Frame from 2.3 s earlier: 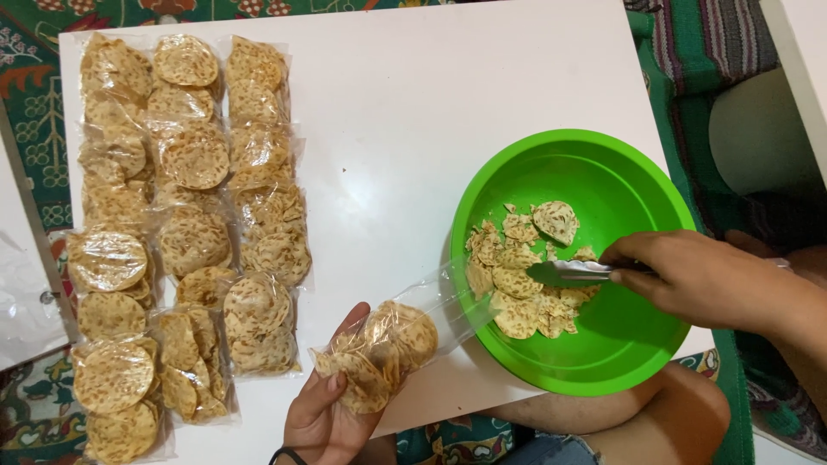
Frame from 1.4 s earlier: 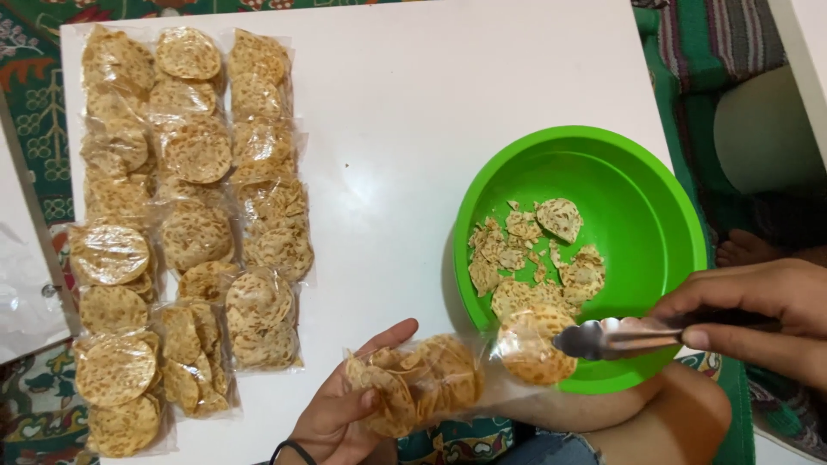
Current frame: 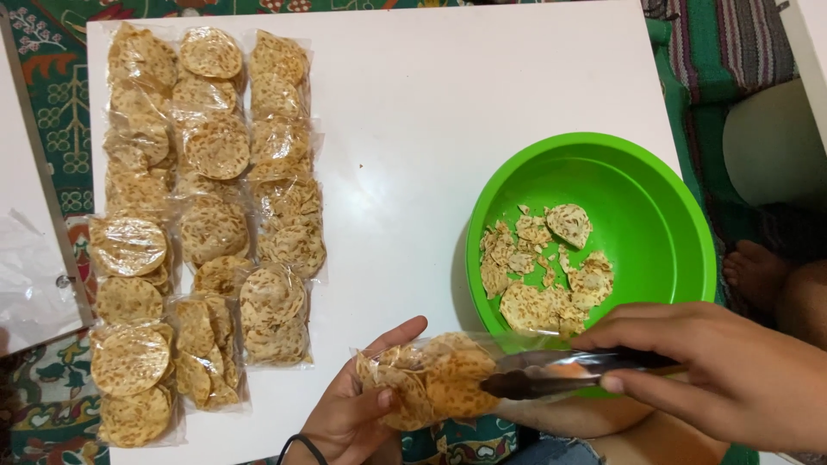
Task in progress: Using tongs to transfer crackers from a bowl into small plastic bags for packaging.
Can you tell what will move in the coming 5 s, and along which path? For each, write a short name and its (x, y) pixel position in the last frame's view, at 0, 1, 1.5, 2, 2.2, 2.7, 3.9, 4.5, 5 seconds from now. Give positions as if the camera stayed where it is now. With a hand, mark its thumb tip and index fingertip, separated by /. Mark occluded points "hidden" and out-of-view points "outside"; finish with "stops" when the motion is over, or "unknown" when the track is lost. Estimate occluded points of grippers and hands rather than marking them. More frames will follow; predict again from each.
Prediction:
metal tongs: (594, 371) (618, 382) (624, 390) (644, 415) (646, 408) (630, 389) (647, 316) (619, 321) (608, 351)
clear plastic bag of crackers: (439, 377) (444, 380) (466, 423) (471, 426) (478, 419) (475, 411) (481, 433) (464, 430) (460, 421)
small stack of round crackers: (459, 377) (461, 388) (463, 430) (466, 429) (474, 421) (473, 411) (472, 429) (471, 429) (453, 413)
left hand: (398, 396)/(423, 326) (368, 380)/(406, 355) (426, 432)/(462, 389) outside/(474, 395) (448, 457)/(479, 384) (443, 447)/(472, 365) outside/(491, 412) (429, 453)/(503, 385) outside/(490, 360)
right hand: (622, 382)/(581, 359) (623, 409)/(593, 357) (618, 418)/(585, 378) (663, 422)/(591, 425) (654, 410)/(588, 420) (670, 396)/(629, 387) (642, 384)/(592, 344) (626, 377)/(570, 355) (606, 405)/(566, 371)

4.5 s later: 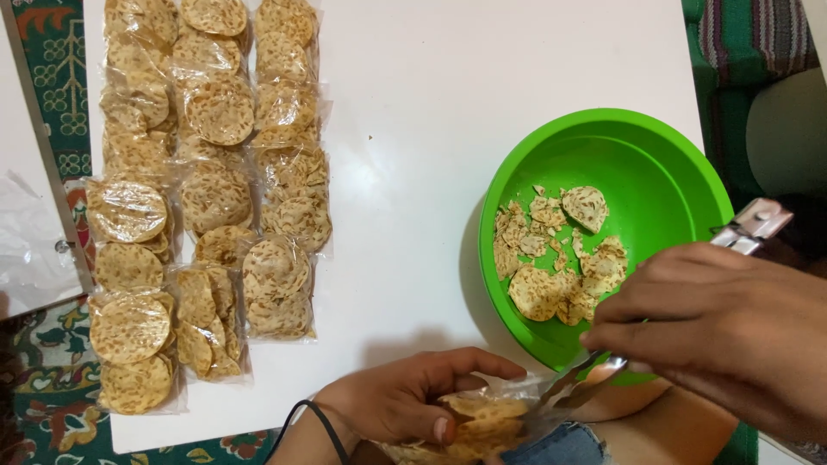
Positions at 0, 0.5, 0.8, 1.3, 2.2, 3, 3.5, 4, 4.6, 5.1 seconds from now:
metal tongs: (646, 316) (636, 347) (632, 361) (653, 332) (645, 347) (626, 385) (646, 369) (616, 372) (615, 365) (635, 382)
clear plastic bag of crackers: (481, 420) (475, 411) (479, 411) (484, 420) (481, 423) (477, 403) (481, 374) (483, 381) stops
small stack of round crackers: (487, 420) (470, 403) (469, 405) (474, 417) (474, 424) (469, 406) (474, 372) (465, 383) (464, 382) (470, 379)
left hand: (448, 444)/(518, 376) (441, 458)/(506, 350) (433, 454)/(504, 355) outside/(514, 361) outside/(520, 373) outside/(513, 347) (464, 456)/(507, 319) (471, 461)/(516, 323) stops
right hand: (650, 373)/(592, 349) (631, 402)/(591, 366) (662, 401)/(623, 363) (643, 396)/(603, 363) (627, 398)/(580, 372) (658, 386)/(624, 391) (704, 390)/(681, 381) (641, 374)/(606, 376) (639, 372)/(603, 370) (701, 367)/(646, 389)

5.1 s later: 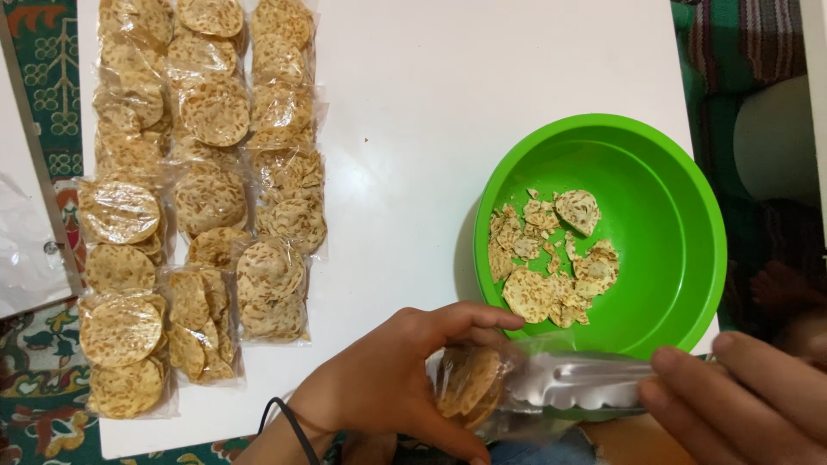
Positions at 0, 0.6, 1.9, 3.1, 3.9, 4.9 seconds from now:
metal tongs: (633, 386) (646, 374) (649, 313) (668, 282) (669, 282) (619, 370)
clear plastic bag of crackers: (485, 384) (481, 392) (428, 369) (423, 363) (423, 364) (452, 338)
small stack of round crackers: (470, 382) (466, 389) (426, 369) (422, 368) (420, 366) hidden
round cracker: (527, 294) (527, 294) (527, 294) (598, 252) (614, 256) (614, 256)
left hand: outside/(518, 330) outside/(522, 334) (449, 411)/(426, 324) (451, 413)/(422, 325) (450, 412)/(419, 319) (467, 361)/(468, 309)
right hand: (698, 372)/(644, 393) (655, 368)/(591, 389) (660, 334)/(670, 311) (613, 313)/(637, 236) (645, 292)/(651, 264) (593, 385)/(592, 371)

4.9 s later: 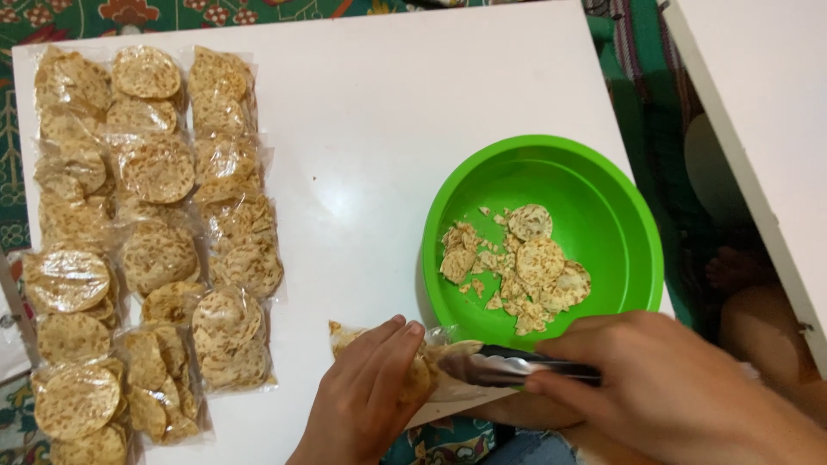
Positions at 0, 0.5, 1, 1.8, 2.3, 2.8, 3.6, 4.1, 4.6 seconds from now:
metal tongs: (569, 372) (547, 378) (662, 314) (646, 291) (688, 267) (671, 295) (709, 254) (639, 322) (635, 321)
clear plastic bag of crackers: (407, 362) (408, 362) (375, 361) stops
round cracker: (539, 262) (539, 262) (539, 262) (539, 265) (544, 224) (544, 237) (544, 237) hidden hidden
chipped round cracker: (569, 284) (569, 284) (569, 284) (569, 284) (569, 284) (569, 277) (582, 203) (534, 222) (534, 222)
left hand: (426, 383)/(417, 332) (422, 376)/(400, 327) (419, 395)/(342, 322) (412, 401)/(338, 329) stops
right hand: (545, 390)/(546, 375) (502, 392)/(521, 362) (641, 346)/(671, 288) (605, 308)/(627, 254) (635, 276)/(694, 240) (637, 313)/(667, 300) (688, 254)/(708, 231) (611, 347)/(615, 292) (598, 320)/(610, 302)

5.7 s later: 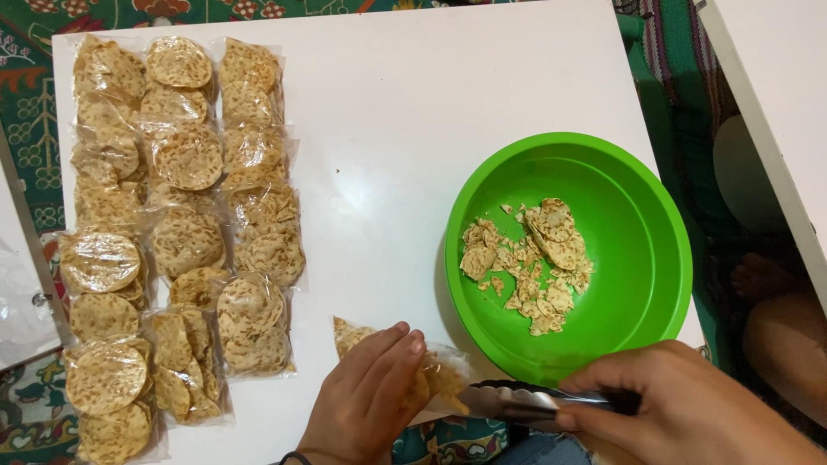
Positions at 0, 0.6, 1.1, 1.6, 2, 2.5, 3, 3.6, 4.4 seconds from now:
metal tongs: (575, 406) (536, 392) (623, 312) (588, 301) (665, 294) (623, 298) (632, 300) (595, 306) (531, 389)
broken cracker piece: (477, 261) (477, 261) (477, 261) (482, 258) (510, 261) (521, 258) (526, 272) (504, 279) (431, 369)
left hand: (422, 379)/(420, 341) (427, 388)/(424, 340) (434, 398)/(398, 333) (433, 401)/(397, 332) (436, 402)/(399, 332) (435, 399)/(398, 331) (433, 404)/(400, 335) (434, 401)/(399, 333) (422, 375)/(422, 336)
right hand: (574, 426)/(570, 417) (534, 414)/(532, 389) (596, 325)/(611, 283) (562, 309)/(579, 281) (630, 305)/(650, 268) (603, 308)/(619, 266) (598, 309)/(613, 268) (581, 317)/(590, 297) (542, 411)/(533, 387)

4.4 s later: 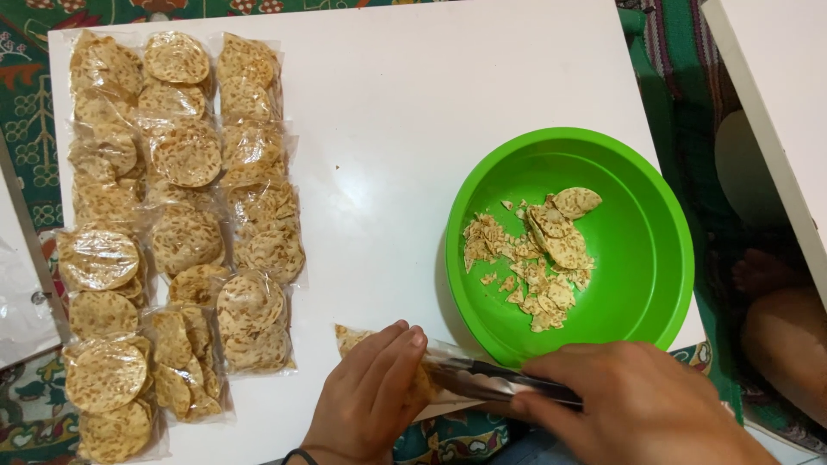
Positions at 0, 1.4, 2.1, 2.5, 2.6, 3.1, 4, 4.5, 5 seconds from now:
metal tongs: (530, 387) (586, 276) (601, 392) (532, 382) (531, 384) (659, 349) (618, 336) (614, 305) (589, 301)
clear plastic bag of crackers: (413, 372) (416, 378) (412, 365) (411, 364) (407, 358) (397, 356) (408, 370) stops
left hand: (420, 374)/(419, 335) (447, 419)/(394, 322) (427, 379)/(403, 328) (428, 372)/(401, 325) (433, 374)/(392, 318) (440, 395)/(363, 311) (440, 401)/(375, 320) stops
right hand: (540, 410)/(531, 386) (565, 280)/(573, 262) (606, 419)/(596, 379) (516, 392)/(521, 361) (514, 392)/(523, 356) (647, 373)/(676, 328) (589, 346)/(603, 311) (588, 321)/(589, 286) (563, 322)/(567, 277)

